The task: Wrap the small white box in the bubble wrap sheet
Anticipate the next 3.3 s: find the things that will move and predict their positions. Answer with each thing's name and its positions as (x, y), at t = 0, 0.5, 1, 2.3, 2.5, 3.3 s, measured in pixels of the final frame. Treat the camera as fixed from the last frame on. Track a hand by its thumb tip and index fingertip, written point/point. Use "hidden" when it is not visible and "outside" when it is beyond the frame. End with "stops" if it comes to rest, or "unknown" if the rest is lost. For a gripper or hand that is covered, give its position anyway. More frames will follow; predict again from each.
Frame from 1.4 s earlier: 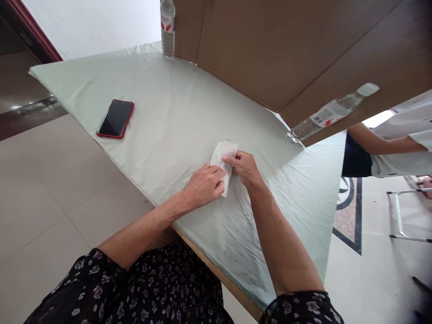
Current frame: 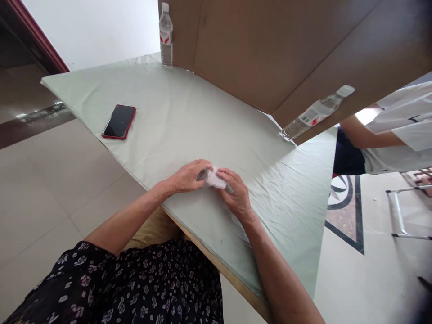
bubble wrap sheet: (215, 178) (219, 170) (218, 167) (220, 169) (218, 170) (214, 177)
left hand: (204, 180)/(213, 171) (214, 178)/(220, 169) (215, 179)/(219, 161) (215, 178)/(219, 157) (214, 175)/(216, 159) (215, 170)/(218, 164)
right hand: (217, 184)/(215, 174) (224, 172)/(222, 179) (224, 173)/(220, 168) (222, 176)/(231, 158) (221, 174)/(227, 161) (221, 159)/(222, 154)

